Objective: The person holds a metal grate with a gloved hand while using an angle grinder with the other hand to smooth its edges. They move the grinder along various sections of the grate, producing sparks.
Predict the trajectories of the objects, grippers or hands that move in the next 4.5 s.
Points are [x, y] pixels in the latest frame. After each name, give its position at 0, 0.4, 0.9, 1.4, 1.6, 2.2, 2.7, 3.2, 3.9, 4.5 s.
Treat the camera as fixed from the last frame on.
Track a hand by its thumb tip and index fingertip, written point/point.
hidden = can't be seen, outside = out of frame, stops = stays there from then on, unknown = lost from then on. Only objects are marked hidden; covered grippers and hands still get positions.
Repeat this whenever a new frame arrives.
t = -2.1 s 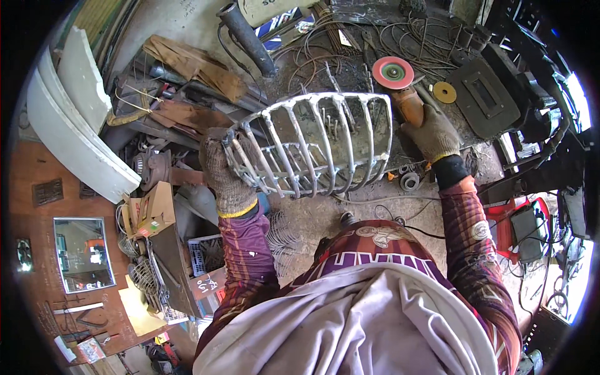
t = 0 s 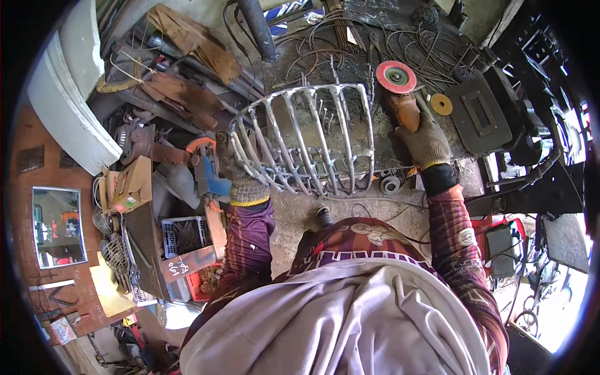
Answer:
welded metal grate basket: [304, 141] [308, 145] [309, 142] [306, 138] [310, 141] [315, 148] [314, 148] [326, 145] [335, 138] [338, 132]
left hand: [227, 154]/[238, 142] [230, 154]/[242, 138] [214, 152]/[225, 136] [212, 151]/[217, 140] [221, 151]/[222, 142] [240, 141]/[235, 138] [264, 133]/[254, 128] [288, 123]/[278, 122] [299, 103]/[288, 107] [308, 92]/[296, 95]

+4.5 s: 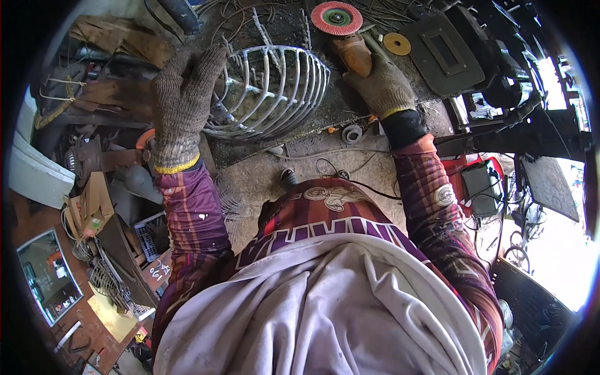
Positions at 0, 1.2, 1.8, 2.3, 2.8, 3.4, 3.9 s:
welded metal grate basket: [267, 93] [252, 95] [252, 88] [247, 87] stops
orange angle grinder with red disc: [352, 49] [349, 50] [349, 49] [350, 48] [408, 31] [441, 97] [327, 52]
left hand: [222, 55]/[212, 63] [235, 49]/[223, 43] [233, 57]/[210, 38] [296, 141]/[284, 117] [399, 156]/[380, 95] [382, 198]/[401, 146] [346, 145]/[354, 119]
right hand: [351, 78]/[369, 43] [347, 76]/[368, 60] [345, 77]/[369, 60] [356, 73]/[363, 40] [367, 62]/[407, 42] [436, 124]/[424, 80] [363, 206]/[378, 140]

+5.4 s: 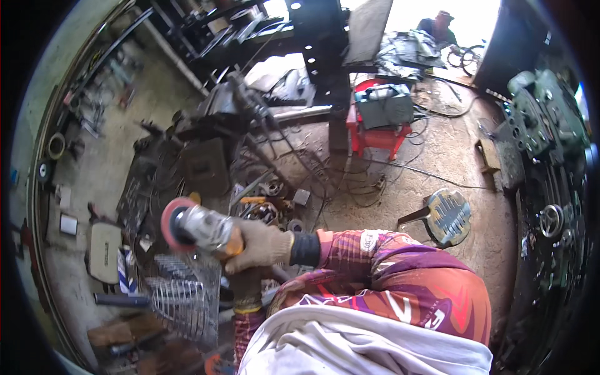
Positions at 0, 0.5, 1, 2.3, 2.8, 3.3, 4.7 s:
welded metal grate basket: [183, 306] [183, 306] [183, 306] [188, 313] [192, 311] [190, 317] [190, 318]
orange angle grinder with red disc: [210, 231] [224, 213] [227, 230] [237, 284] [227, 293] [220, 295] [221, 306]
left hand: [259, 254]/[231, 235] [270, 253]/[245, 235] [145, 301]/[149, 300] [158, 321]/[159, 324] [167, 316]/[163, 318] [168, 320]/[165, 321] [167, 325]/[164, 327]
right hand: [234, 271]/[219, 229] [231, 243]/[226, 209] [237, 252]/[227, 225] [257, 305]/[237, 269] [246, 312]/[227, 278] [240, 311]/[219, 280] [242, 325]/[219, 290]

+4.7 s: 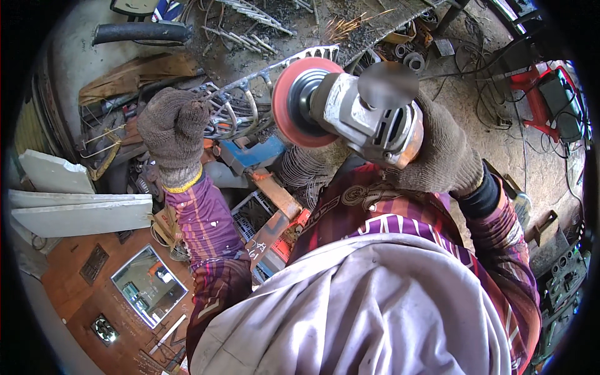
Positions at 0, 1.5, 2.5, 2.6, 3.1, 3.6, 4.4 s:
welded metal grate basket: [257, 94] [264, 101] [263, 107] [264, 105] [259, 107] [259, 104] [251, 111]
orange angle grinder with red disc: [361, 114] [370, 117] [381, 113] [386, 112] [373, 110] [378, 117] [378, 103]
left hand: [205, 99]/[194, 99] [223, 95]/[208, 93] [221, 105]/[205, 98] [221, 103]/[204, 98] [217, 98]/[203, 95] [216, 99]/[202, 96] [213, 105]/[202, 103]
right hand: [378, 173]/[379, 84] [398, 170]/[403, 83] [408, 166]/[409, 80] [413, 165]/[410, 84] [404, 170]/[403, 76] [407, 171]/[401, 81] [406, 165]/[402, 71]

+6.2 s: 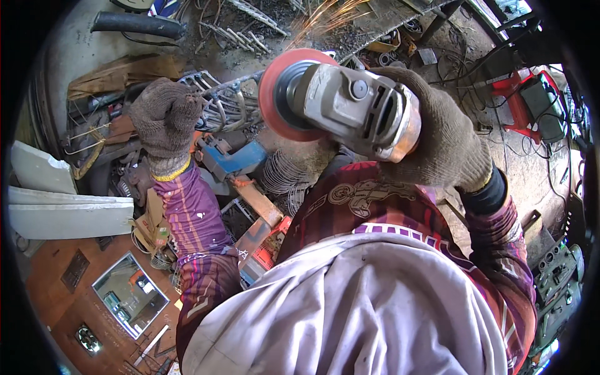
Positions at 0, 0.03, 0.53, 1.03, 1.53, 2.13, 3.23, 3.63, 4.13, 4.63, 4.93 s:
welded metal grate basket: [234, 100] [235, 100] [247, 99] [244, 98] [254, 91] [249, 89] [254, 83] [267, 86] [272, 92] stops
orange angle grinder with red disc: [348, 106] [349, 105] [373, 88] [367, 91] [388, 88] [363, 93] [362, 103] [379, 101] [379, 107] [378, 110] [376, 113]
left hand: [201, 97]/[190, 93] [201, 97]/[189, 93] [205, 99]/[192, 95] [206, 95]/[193, 91] [203, 89]/[193, 87] [192, 86]/[186, 86] [201, 75]/[191, 77] [226, 74]/[210, 73] [246, 82]/[223, 76] [247, 85]/[217, 82] [233, 85]/[214, 79]
right hand: [383, 167]/[373, 76] [383, 166]/[373, 75] [400, 152]/[398, 59] [397, 144]/[394, 60] [409, 145]/[410, 63] [383, 151]/[387, 74] [384, 159]/[387, 81] [401, 151]/[404, 71] [408, 155]/[406, 75] [414, 155]/[407, 77] [418, 157]/[404, 75]

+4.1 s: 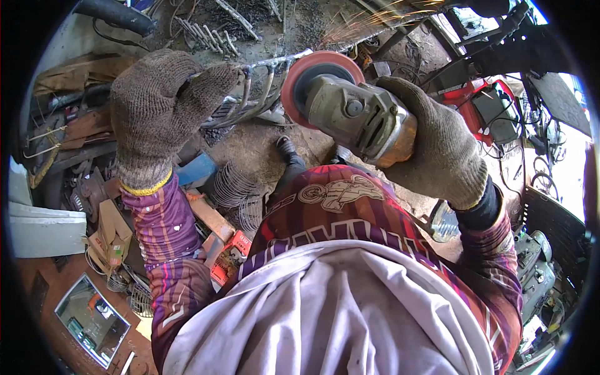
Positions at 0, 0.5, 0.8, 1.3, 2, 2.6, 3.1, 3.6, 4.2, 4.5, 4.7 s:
welded metal grate basket: [252, 90] [252, 93] [249, 94] [247, 94] [238, 97] [229, 95] [209, 71] [187, 85] [210, 83] [213, 86] [212, 88]
orange angle grinder with red disc: [353, 112] [353, 114] [352, 116] [353, 116] [344, 119] [340, 116] [339, 109] [318, 107] [308, 136] [301, 136] [296, 139]
left hand: [228, 78]/[203, 70] [230, 80]/[196, 75] [211, 80]/[191, 73] [218, 81]/[191, 74] [205, 91]/[184, 82] [183, 88]/[169, 84] [140, 92]/[129, 79] [178, 141]/[151, 130] [182, 141]/[180, 127] [194, 140]/[189, 134] [215, 142]/[196, 137]
right hand: [379, 156]/[382, 83] [385, 156]/[384, 84] [390, 157]/[383, 82] [386, 160]/[384, 86] [378, 161]/[372, 84] [373, 157]/[367, 80] [363, 162]/[363, 82] [354, 174]/[340, 75] [344, 191]/[324, 99] [340, 191]/[316, 101] [338, 189]/[310, 102]

